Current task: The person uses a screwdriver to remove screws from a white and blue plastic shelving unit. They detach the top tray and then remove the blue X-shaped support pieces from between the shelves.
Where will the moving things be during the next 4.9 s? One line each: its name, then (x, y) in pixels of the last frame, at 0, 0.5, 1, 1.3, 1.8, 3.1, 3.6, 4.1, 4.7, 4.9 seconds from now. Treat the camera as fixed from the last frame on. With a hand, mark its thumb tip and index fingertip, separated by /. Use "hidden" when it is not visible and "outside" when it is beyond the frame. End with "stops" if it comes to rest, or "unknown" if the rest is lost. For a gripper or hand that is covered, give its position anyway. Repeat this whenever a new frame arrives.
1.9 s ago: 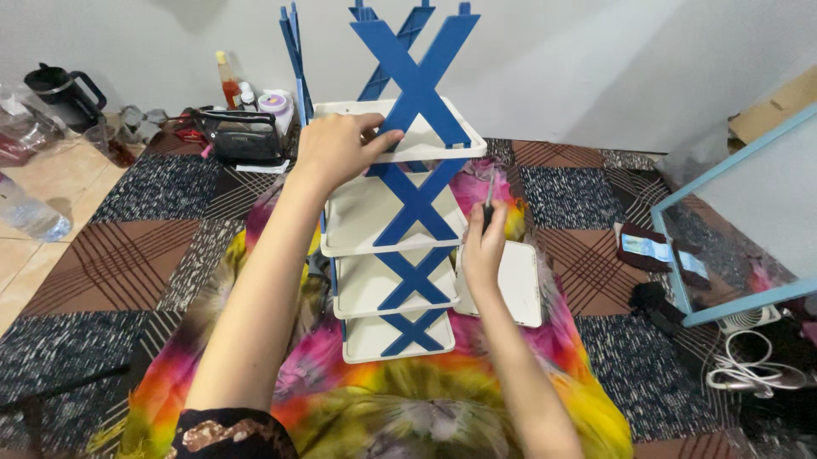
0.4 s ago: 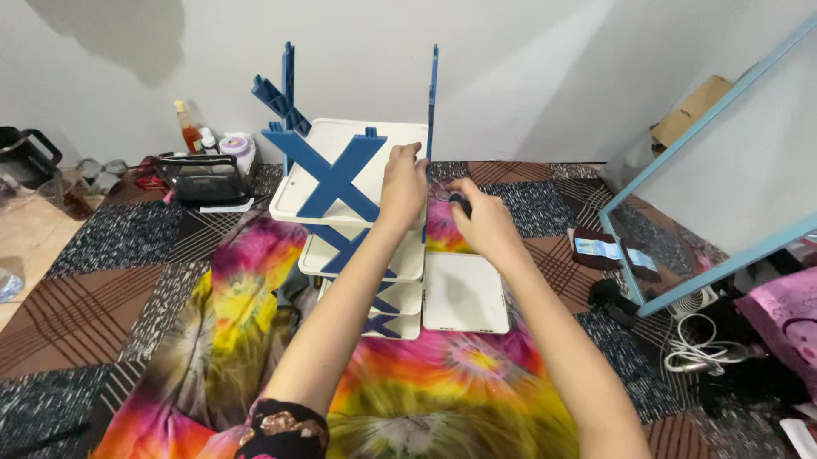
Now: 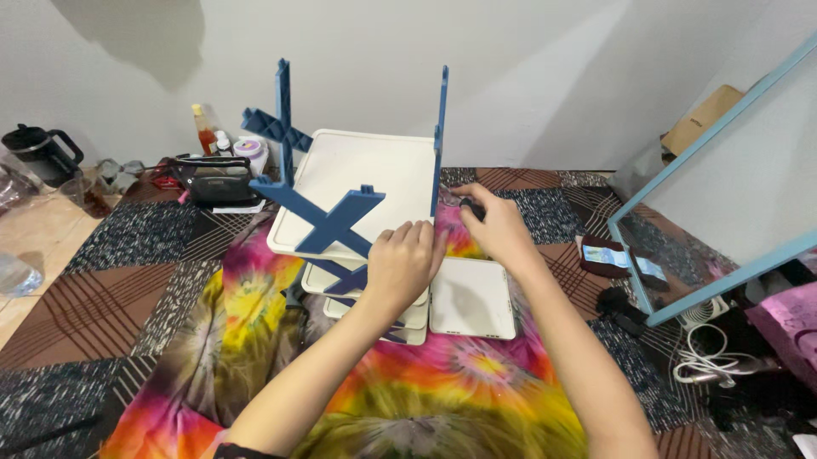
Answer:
white and blue plastic shelving unit: (357, 229) (371, 222) stops
black-handled screwdriver: (467, 203) (469, 204) (460, 200) (466, 206) (465, 204) (454, 205) (447, 200) (468, 204) (453, 206) (466, 208)
left hand: (440, 236)/(425, 230) (383, 206)/(330, 194) (374, 177)/(355, 181) (372, 177)/(353, 182) (374, 181)/(356, 183) stops
right hand: (463, 211)/(458, 191) (461, 209)/(457, 193) (456, 208)/(451, 194) (464, 213)/(461, 202) (461, 209)/(458, 197) (452, 208)/(450, 197) (445, 202)/(442, 187) (464, 209)/(460, 198) (453, 213)/(449, 196) (461, 209)/(457, 196)

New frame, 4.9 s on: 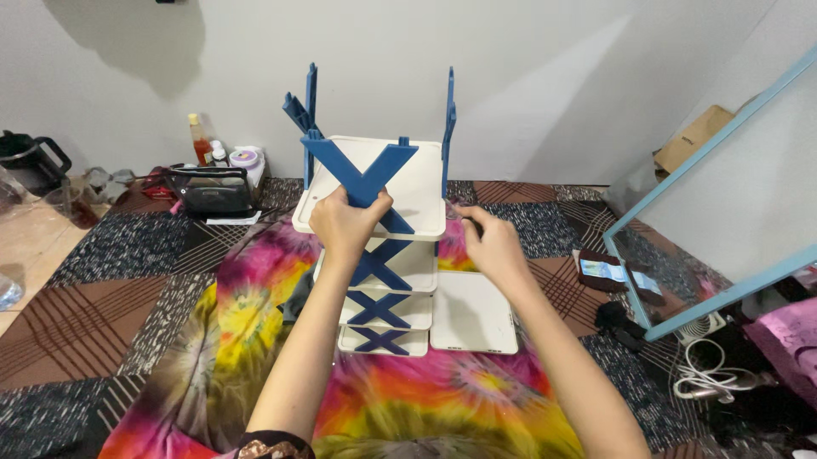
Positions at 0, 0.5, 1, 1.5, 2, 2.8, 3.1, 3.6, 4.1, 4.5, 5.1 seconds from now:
white and blue plastic shelving unit: (377, 236) (374, 234) (375, 241) (370, 248) (382, 250) (382, 244) (388, 253) (391, 251) (376, 240) (356, 237) (344, 246)
black-handled screwdriver: (468, 221) (467, 217) (471, 222) (475, 229) (468, 220) (480, 217) (484, 222) (472, 219) (495, 219) (470, 200) (453, 188)
left hand: (383, 191)/(361, 199) (405, 220)/(359, 219) (323, 151)/(300, 122) (309, 130)/(312, 141) (308, 138)/(310, 146) (310, 131)/(313, 143) (311, 140)/(309, 149) (314, 146)/(309, 149) (292, 132)/(300, 147) (265, 133)/(277, 147) (246, 148)/(260, 163)
right hand: (464, 221)/(459, 209) (462, 223)/(455, 211) (467, 229)/(461, 216) (474, 238)/(466, 223) (468, 222)/(464, 213) (481, 216)/(475, 207) (485, 227)/(477, 212) (473, 222)/(470, 210) (488, 226)/(487, 209) (466, 205)/(460, 190) (445, 193)/(434, 180)

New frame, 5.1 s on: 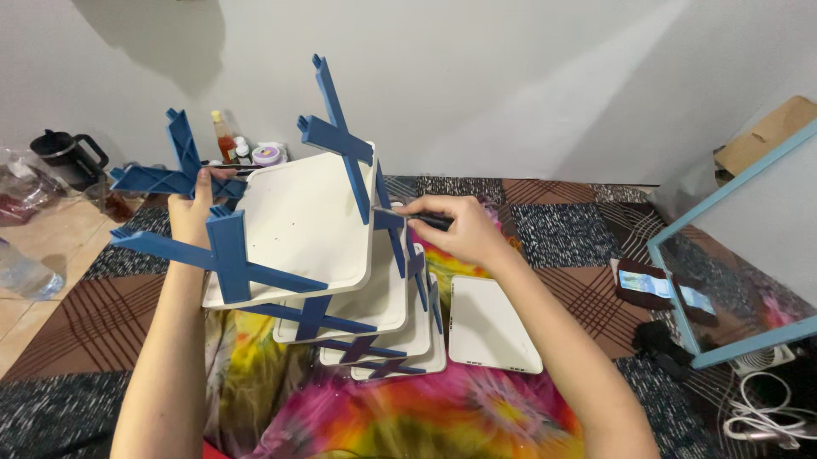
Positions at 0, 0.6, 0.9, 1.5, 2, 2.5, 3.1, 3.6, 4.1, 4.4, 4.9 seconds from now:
black-handled screwdriver: (424, 218) (422, 224) (421, 231) (428, 221) (437, 223) (444, 225) (449, 221) (445, 220) (441, 223) (431, 221) (419, 220)
left hand: (204, 168)/(224, 182) (212, 165)/(231, 184) (214, 164)/(234, 180) (217, 162)/(239, 177) (232, 160)/(246, 175) (245, 159)/(243, 162) (408, 151)/(352, 127) (401, 114)/(404, 114) (402, 119)/(403, 112) (385, 114)/(389, 108) (342, 107)/(355, 102)
right hand: (413, 225)/(401, 208) (411, 231)/(401, 217) (413, 237)/(407, 226) (423, 232)/(414, 220) (430, 233)/(421, 222) (436, 232)/(431, 221) (441, 230)/(434, 218) (439, 224)/(427, 209) (429, 226)/(419, 215) (420, 224)/(411, 212) (410, 225)/(401, 211)

